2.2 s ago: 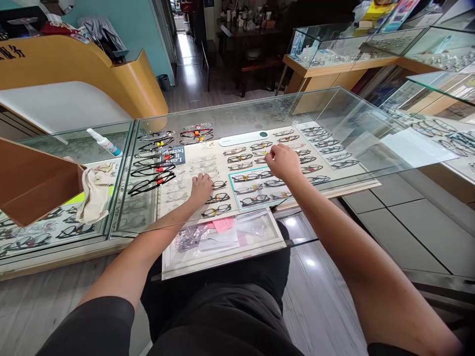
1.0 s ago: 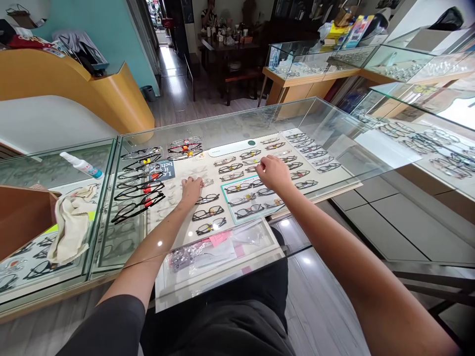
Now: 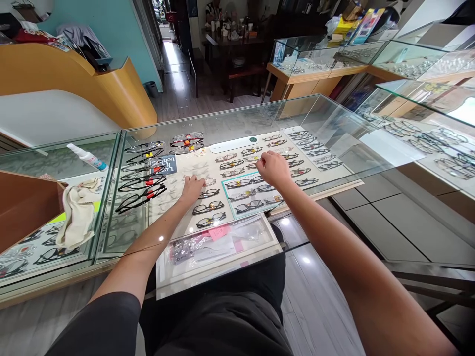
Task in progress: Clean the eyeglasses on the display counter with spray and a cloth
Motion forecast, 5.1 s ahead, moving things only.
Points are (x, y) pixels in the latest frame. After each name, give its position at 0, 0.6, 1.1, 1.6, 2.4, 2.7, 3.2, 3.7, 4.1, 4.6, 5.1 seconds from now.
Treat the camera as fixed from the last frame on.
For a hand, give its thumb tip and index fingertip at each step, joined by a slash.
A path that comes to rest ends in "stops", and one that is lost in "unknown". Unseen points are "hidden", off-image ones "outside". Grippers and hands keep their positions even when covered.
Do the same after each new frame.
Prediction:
bunch of brown eyeglasses with red and orange tags: (187, 145) (187, 145) (187, 145) (187, 145) (190, 144) (204, 152) (236, 254) (220, 219) (203, 174) stops
left hand: (200, 187)/(205, 186) (249, 232)/(241, 239) (219, 190)/(205, 191) unknown
right hand: (261, 161)/(261, 167) (261, 161)/(260, 167) (259, 161)/(259, 166) (259, 161)/(259, 167) (259, 161)/(259, 167) (259, 160)/(258, 165) (260, 161)/(259, 164) (248, 175)/(249, 178) (249, 175)/(251, 178) stops

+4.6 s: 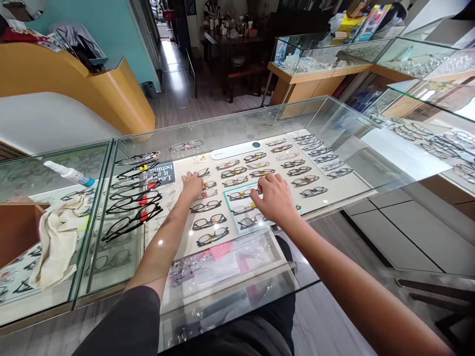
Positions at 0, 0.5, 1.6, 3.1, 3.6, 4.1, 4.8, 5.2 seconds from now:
thin wire-framed eyeglasses: (186, 145) (186, 145) (186, 145) (194, 145) (227, 330) (211, 226) (196, 169) (199, 170)
left hand: (204, 186)/(203, 188) (214, 183)/(205, 178) (241, 309)/(228, 303) (198, 158)/(198, 156) outside/(228, 322) (228, 246)/(217, 224) (205, 178)/(200, 171) (210, 171)/(205, 173)
right hand: (253, 188)/(258, 194) (254, 188)/(259, 195) (252, 186)/(256, 191) (250, 186)/(254, 190) (251, 186)/(255, 191) (252, 187)/(256, 191) (253, 187)/(256, 174) (254, 187)/(257, 174)

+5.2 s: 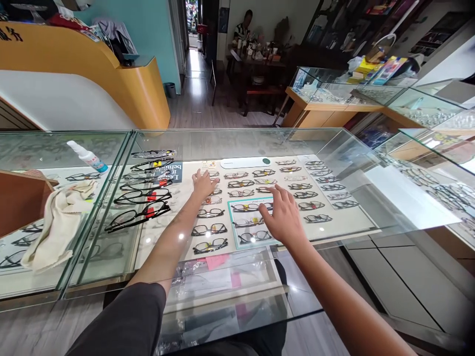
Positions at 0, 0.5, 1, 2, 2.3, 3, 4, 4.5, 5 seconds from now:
left hand: (217, 177)/(212, 178) (211, 179)/(211, 180) (235, 231)/(233, 234) (211, 243)/(208, 246) (211, 241)/(208, 239) (209, 230)/(208, 231) (217, 225)/(212, 219) (221, 211)/(213, 203) (223, 218)/(218, 209)

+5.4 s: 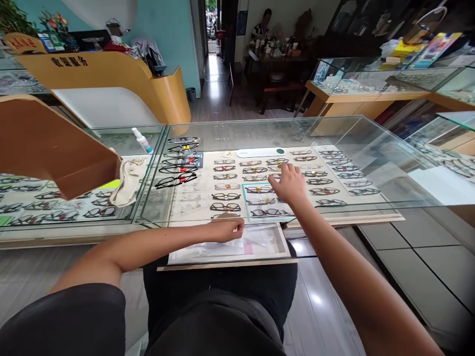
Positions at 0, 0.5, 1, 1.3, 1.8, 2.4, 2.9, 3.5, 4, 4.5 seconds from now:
bunch of black eyeglasses with red tags: (177, 176) (177, 176) (177, 176) (173, 174) (162, 184) (181, 234) (188, 211) stops
left hand: (239, 231)/(237, 233) (141, 195)/(143, 198) (98, 187)/(102, 189) (97, 186)/(101, 189) (98, 186)/(102, 190) (105, 187)/(107, 191) (117, 248)/(113, 269) (231, 288)/(233, 287) (229, 298)/(228, 291) (232, 281)/(233, 276)
right hand: (271, 175)/(277, 168) (266, 172)/(271, 165) (177, 179)/(179, 177) (178, 177)/(181, 177) (170, 187)/(173, 191) (188, 237)/(190, 238) (191, 215)/(192, 214) (190, 213)/(192, 213) (189, 212)/(192, 212) (189, 217)/(192, 212)

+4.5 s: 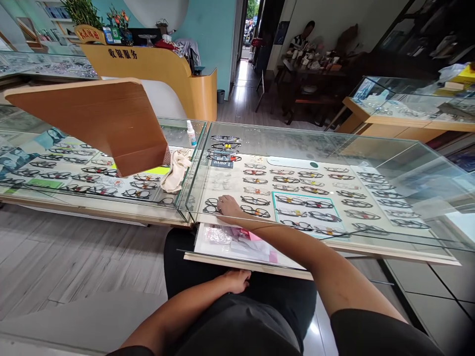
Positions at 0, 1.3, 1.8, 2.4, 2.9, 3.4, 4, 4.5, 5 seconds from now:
bunch of thin dark eyeglasses with a red tag: (224, 156) (221, 155) (225, 155) (230, 242) (220, 235) (219, 190) stops
left hand: (249, 287)/(249, 282) (248, 297)/(237, 265) unknown
right hand: (216, 214)/(218, 209) (222, 156)/(224, 155) (221, 155)/(224, 157) (232, 240)/(233, 241) (225, 230)/(227, 232) (219, 193)/(219, 192) stops

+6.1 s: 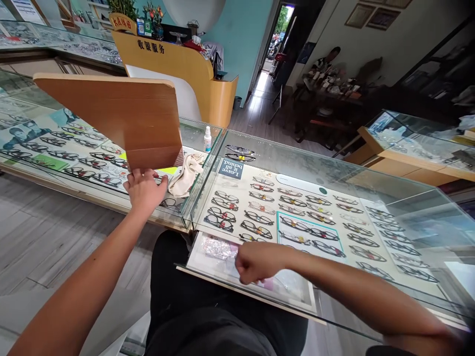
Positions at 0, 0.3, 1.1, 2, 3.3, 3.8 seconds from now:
bunch of dark eyeglasses with a yellow tag: (240, 154) (240, 154) (236, 154) (239, 263) (232, 187) (231, 184)
right hand: (241, 277)/(247, 279) (244, 162)/(244, 166) (238, 159)/(242, 158) (249, 263)/(247, 269) (235, 191)/(231, 190) (231, 186)/(229, 190)

